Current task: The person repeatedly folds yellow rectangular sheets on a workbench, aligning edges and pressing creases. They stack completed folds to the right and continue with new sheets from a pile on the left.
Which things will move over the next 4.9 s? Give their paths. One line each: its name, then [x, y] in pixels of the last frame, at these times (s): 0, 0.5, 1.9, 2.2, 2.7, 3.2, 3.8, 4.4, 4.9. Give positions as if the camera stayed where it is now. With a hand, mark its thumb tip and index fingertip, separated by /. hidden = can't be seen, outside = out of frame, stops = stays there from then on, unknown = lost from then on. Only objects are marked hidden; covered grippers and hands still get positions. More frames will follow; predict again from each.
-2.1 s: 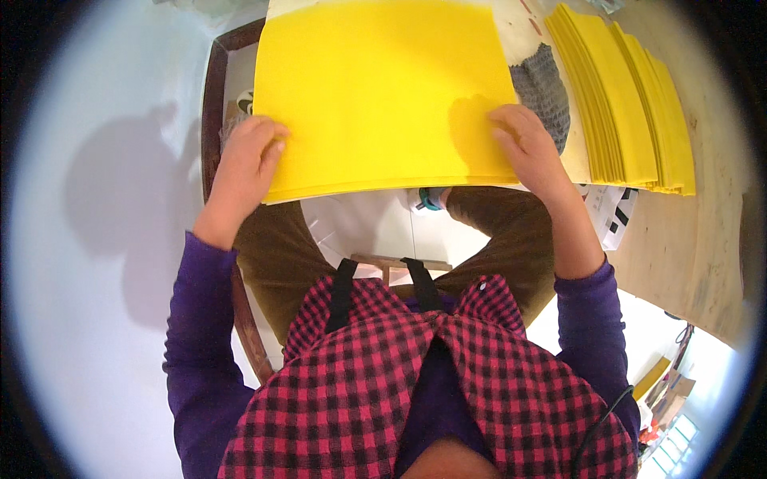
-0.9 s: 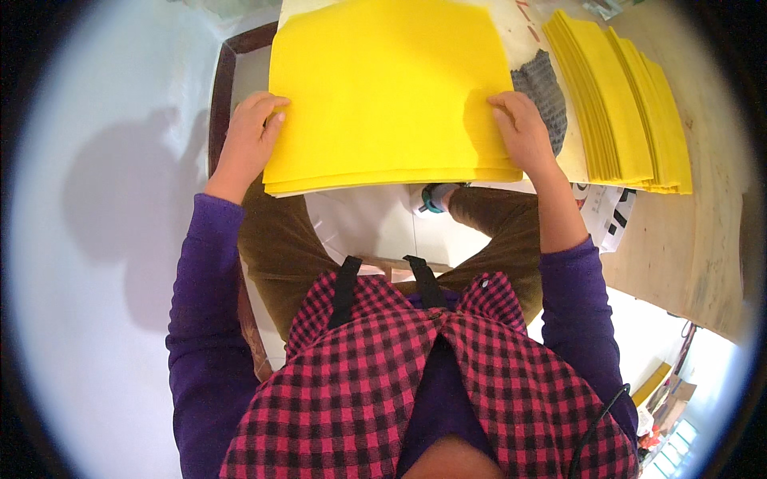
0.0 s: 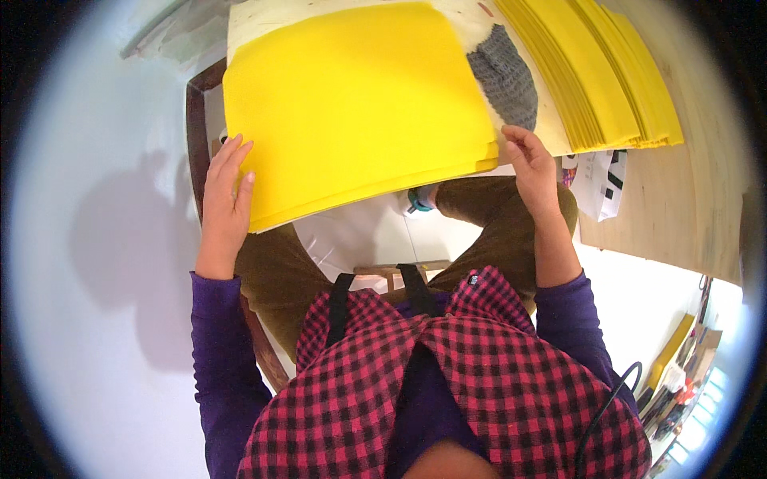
stack of yellow sheets: [355, 105] [360, 104] [341, 118] [340, 119] [340, 118] [353, 107] [372, 100] [372, 101] [401, 90]
left hand: [246, 172]/[248, 145] [254, 172]/[255, 143] [259, 183]/[261, 158] [259, 182]/[262, 158] [253, 184]/[256, 162] [240, 176]/[234, 148] [229, 162]/[222, 148] [261, 135]/[251, 104] [436, 103]/[444, 81]
right hand: [509, 143]/[506, 130] [501, 139]/[499, 128] [482, 124]/[473, 100] [483, 121]/[476, 101] [484, 121]/[476, 102] [530, 94]/[499, 74] [509, 105]/[478, 82] [508, 81]/[508, 70] [500, 95]/[498, 91]

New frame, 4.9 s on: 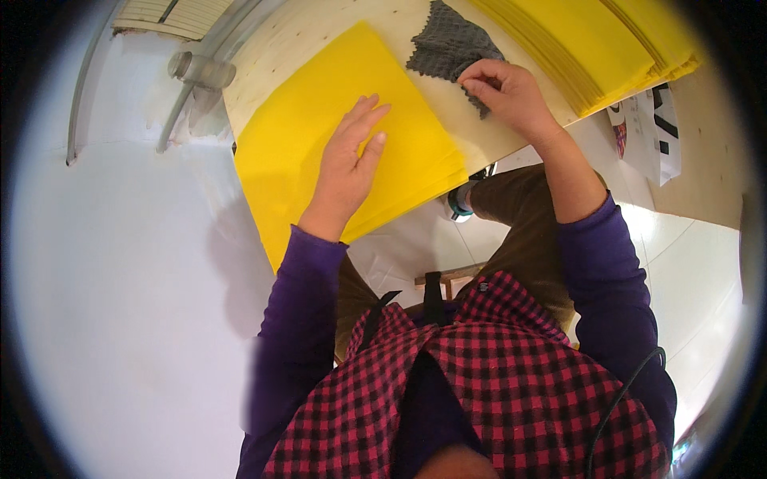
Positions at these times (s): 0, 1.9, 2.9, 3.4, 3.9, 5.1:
left hand: [383, 136]/[385, 108] [411, 151]/[401, 118] [404, 142]/[399, 118] [396, 139]/[395, 121] [403, 148]/[397, 119] [389, 135]/[386, 115]
right hand: [465, 86]/[462, 81] [451, 141]/[448, 117] [435, 115]/[414, 99] [439, 115]/[415, 95] [433, 117]/[401, 81] [447, 134]/[437, 124]

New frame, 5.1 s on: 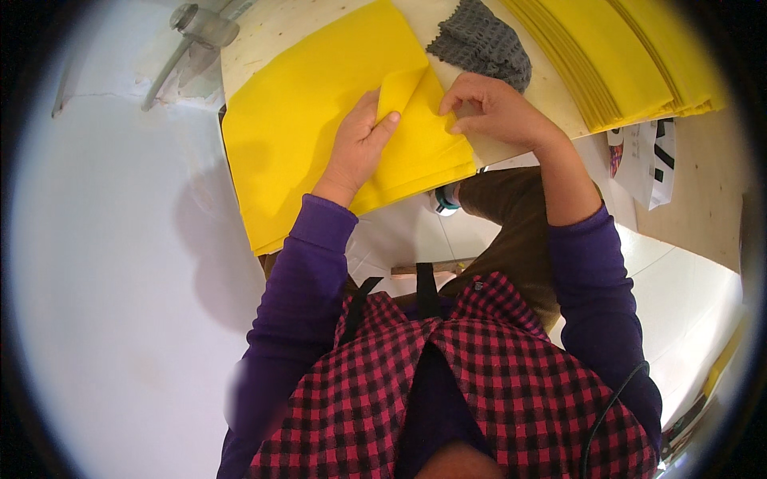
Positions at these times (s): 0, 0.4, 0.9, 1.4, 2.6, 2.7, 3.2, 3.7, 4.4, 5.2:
right hand: [457, 124]/[448, 112] [446, 113]/[450, 105] [434, 102]/[439, 95] [432, 91]/[425, 94] [438, 114]/[443, 113] [440, 113]/[439, 112] [441, 121]/[439, 118] [447, 120]/[451, 121] [467, 81]/[467, 75] [468, 87]/[470, 80]

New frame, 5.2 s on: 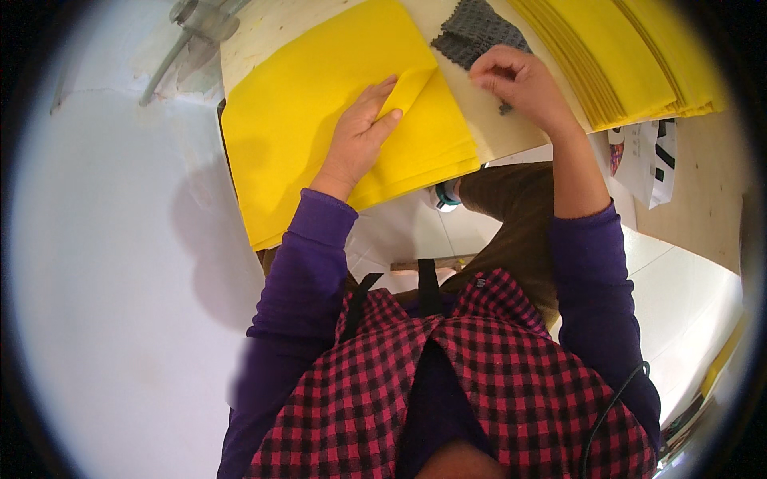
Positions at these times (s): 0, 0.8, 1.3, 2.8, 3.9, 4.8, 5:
left hand: [398, 112]/[394, 87] [415, 135]/[416, 93] [400, 129]/[405, 98] [404, 125]/[409, 97] [405, 128]/[412, 94] [410, 128]/[414, 96] [416, 137]/[417, 96]
right hand: [472, 82]/[475, 75] [439, 103]/[443, 95] [460, 127]/[455, 115] [444, 109]/[448, 100] stops

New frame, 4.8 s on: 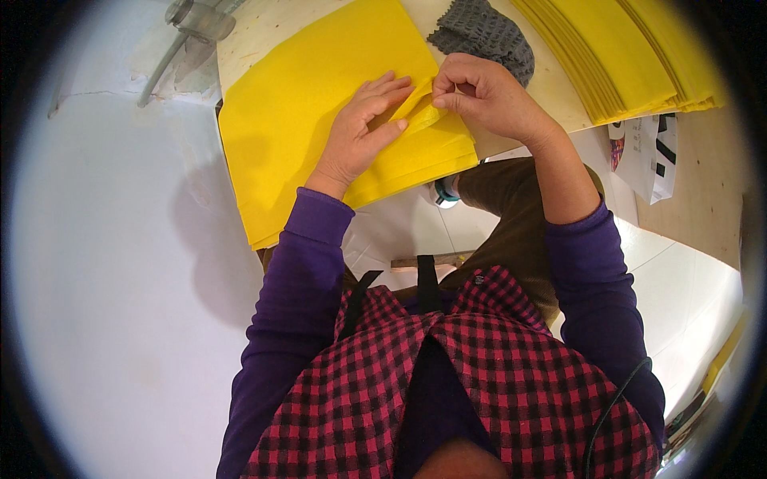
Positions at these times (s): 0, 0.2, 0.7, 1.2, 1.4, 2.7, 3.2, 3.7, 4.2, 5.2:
left hand: [407, 124]/[410, 92] [412, 133]/[413, 92] [410, 133]/[419, 98] [411, 130]/[404, 117] [411, 129]/[403, 118] [406, 123]/[413, 99] [405, 123]/[410, 100] [404, 122]/[410, 100] [406, 122]/[411, 101] [401, 117]/[402, 111]
right hand: [438, 103]/[440, 94] [437, 101]/[442, 91] [460, 85]/[457, 80] [467, 131]/[461, 117] [464, 134]/[462, 121] [442, 99]/[443, 105] [446, 106]/[441, 102] [442, 104]/[444, 105] [437, 97]/[435, 96] [492, 75]/[493, 66]

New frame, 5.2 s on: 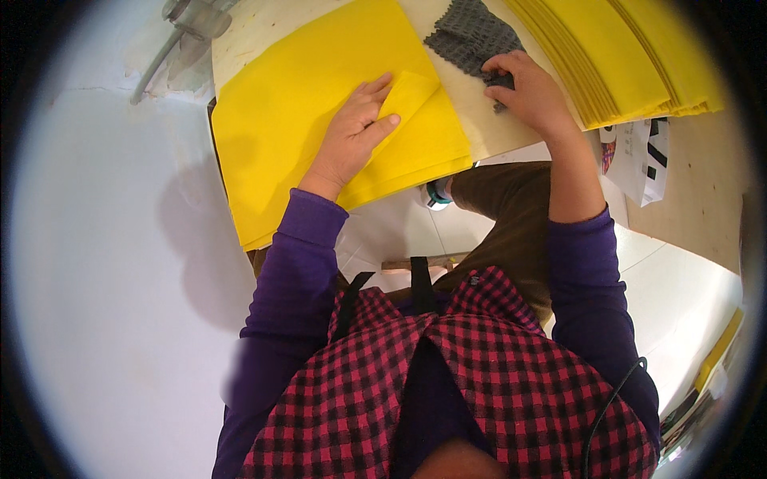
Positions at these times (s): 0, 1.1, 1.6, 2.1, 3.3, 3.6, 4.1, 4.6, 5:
left hand: [397, 118]/[398, 113] [397, 118]/[395, 115] [399, 118]/[399, 109] [400, 119]/[403, 106] [403, 130]/[404, 99] [396, 122]/[400, 97] [396, 121]/[399, 98] [407, 133]/[408, 106] [404, 138]/[410, 110]
right hand: [487, 78]/[489, 70] [452, 126]/[456, 121] [449, 121]/[456, 115] [440, 114]/[446, 107] [439, 85]/[422, 81] [457, 131]/[455, 117] [451, 131]/[452, 124] [439, 112]/[450, 108] [435, 108]/[435, 91]

